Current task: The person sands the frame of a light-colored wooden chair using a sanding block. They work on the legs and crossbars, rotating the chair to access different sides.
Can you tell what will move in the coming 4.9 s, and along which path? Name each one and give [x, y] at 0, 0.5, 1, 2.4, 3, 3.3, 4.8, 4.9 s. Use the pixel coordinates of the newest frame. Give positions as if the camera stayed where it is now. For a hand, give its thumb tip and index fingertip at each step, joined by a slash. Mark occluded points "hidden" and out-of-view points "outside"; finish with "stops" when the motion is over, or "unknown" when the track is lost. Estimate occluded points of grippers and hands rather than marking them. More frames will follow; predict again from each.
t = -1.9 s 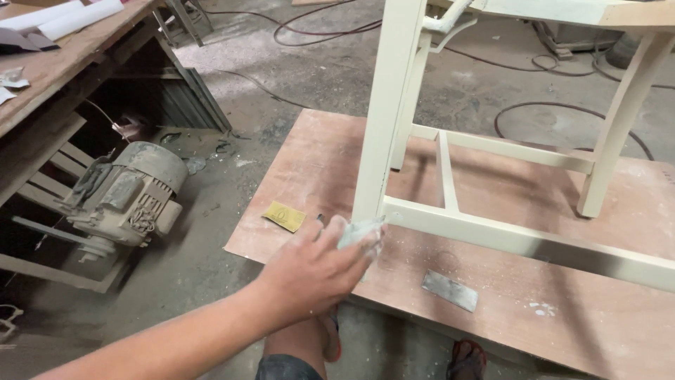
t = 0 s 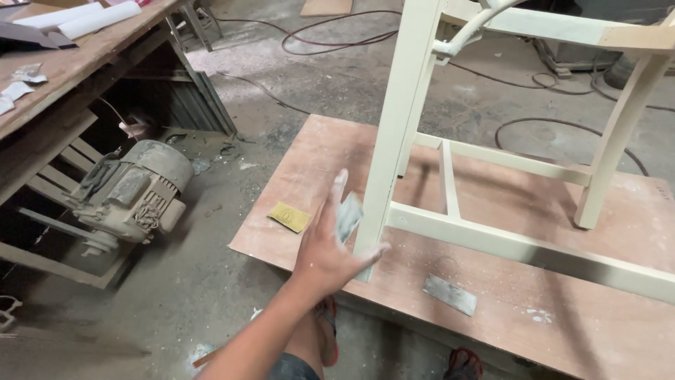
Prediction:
cream wooden chair: hidden hidden hidden [553, 117] [551, 118] [548, 118] [529, 116] [535, 107]
gray sanding block: [349, 216] [337, 256] [375, 191] [400, 51] [401, 51] [382, 144] hidden hidden
left hand: [390, 252]/[343, 171] [348, 257]/[334, 217] [402, 166]/[365, 174] [443, 1]/[399, 12] [448, 15]/[403, 14] [417, 117]/[376, 120] [319, 269]/[370, 276] [316, 297]/[351, 304]

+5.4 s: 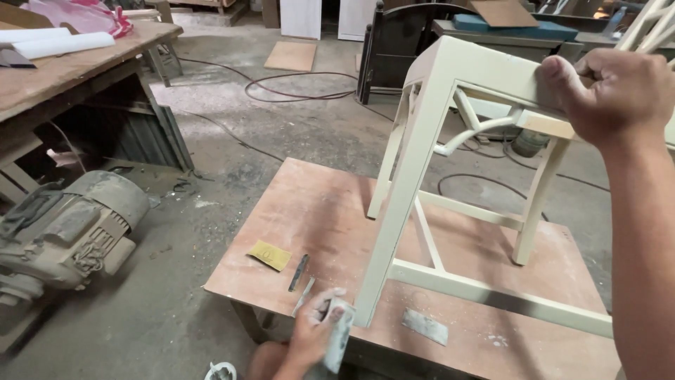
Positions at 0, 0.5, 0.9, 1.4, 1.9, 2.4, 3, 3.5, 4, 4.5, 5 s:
cream wooden chair: [506, 169] [524, 183] [529, 186] [524, 188] [511, 177] [533, 175] [572, 175] [590, 178] [569, 166] [563, 162] [556, 161]
gray sanding block: [339, 336] [373, 260] [429, 85] [437, 81] [398, 238] [370, 352] [381, 377] [499, 349] [446, 288] [444, 261] [443, 256]
left hand: [342, 308]/[344, 294] [400, 217]/[376, 187] outside outside [361, 350]/[343, 309] [404, 321]/[386, 303] [419, 324]/[403, 312] [471, 143]/[453, 148] [471, 118]/[453, 134] [471, 109]/[454, 127] [469, 106]/[456, 122]
right hand: [547, 61]/[594, 98] [554, 82]/[595, 117] [546, 91]/[574, 113] [544, 89]/[576, 113] [544, 73]/[579, 100] [569, 67]/[600, 69] [388, 364]/[391, 373] [508, 346]/[525, 321] [422, 299]/[440, 268] [435, 271]/[435, 241] [438, 267]/[437, 235]

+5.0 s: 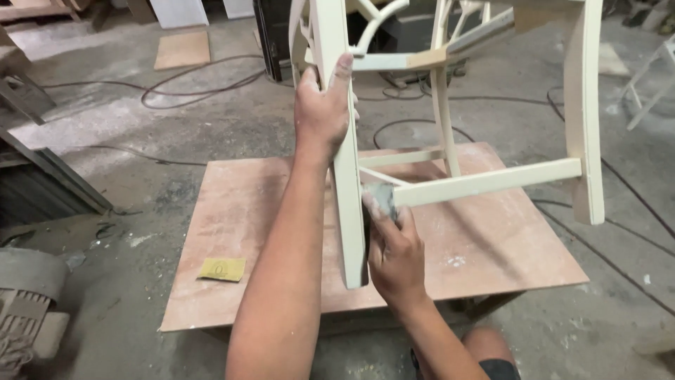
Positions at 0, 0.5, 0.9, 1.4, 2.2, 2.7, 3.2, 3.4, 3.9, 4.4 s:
gray sanding block: [379, 213] [379, 213] [379, 217] [376, 204] [385, 214] [377, 212] [379, 211] [376, 201] [382, 215] [385, 234]
left hand: [348, 55]/[345, 76] [346, 51]/[342, 72] [345, 49]/[343, 71] [344, 46]/[341, 69] stops
right hand: [377, 225]/[366, 196] [375, 225]/[367, 200] [377, 232]/[367, 205] [377, 215]/[364, 188] [387, 223]/[375, 196] [376, 224]/[364, 195] [378, 225]/[365, 196] [379, 219]/[364, 187] [379, 225]/[370, 199] [382, 243]/[372, 222]

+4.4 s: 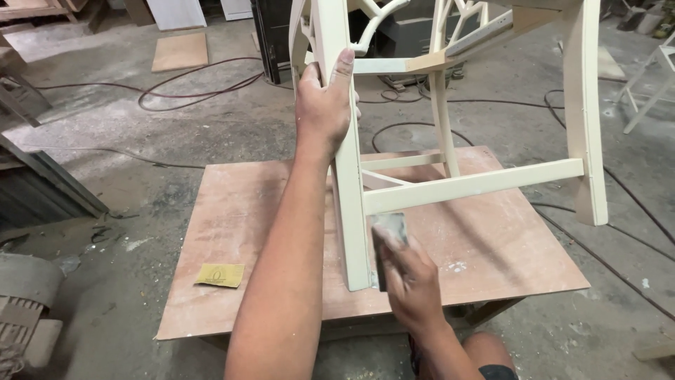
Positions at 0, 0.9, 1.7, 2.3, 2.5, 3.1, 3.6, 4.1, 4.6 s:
gray sanding block: [388, 242] [383, 222] [380, 189] [380, 203] [390, 190] [391, 190] [401, 188] [492, 226] [383, 211]
left hand: [348, 49]/[346, 70] [347, 52]/[345, 74] [341, 37]/[343, 55] [343, 34]/[342, 55] [344, 32]/[340, 60] [342, 32]/[340, 55] [346, 37]/[343, 56] [350, 51]/[343, 78] [324, 59]/[323, 81]
right hand: [385, 252]/[374, 230] [381, 238]/[372, 208] [378, 223]/[370, 183] [387, 251]/[370, 202] [394, 229]/[388, 186] [372, 224]/[379, 182] [436, 220]/[405, 194] [478, 203]/[461, 188] [390, 230]/[367, 221]

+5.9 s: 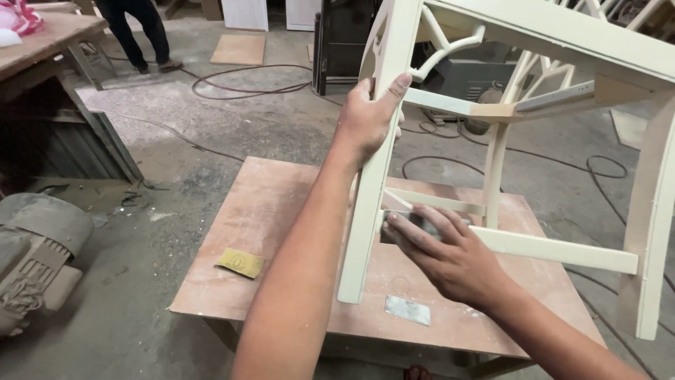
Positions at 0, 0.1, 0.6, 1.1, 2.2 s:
gray sanding block: [413, 226] [425, 230] [418, 225] [427, 227] [415, 225]
right hand: [423, 247]/[388, 229] [433, 251]/[404, 231] [420, 247]/[387, 227] [439, 251]/[405, 236] [408, 259]/[380, 236]

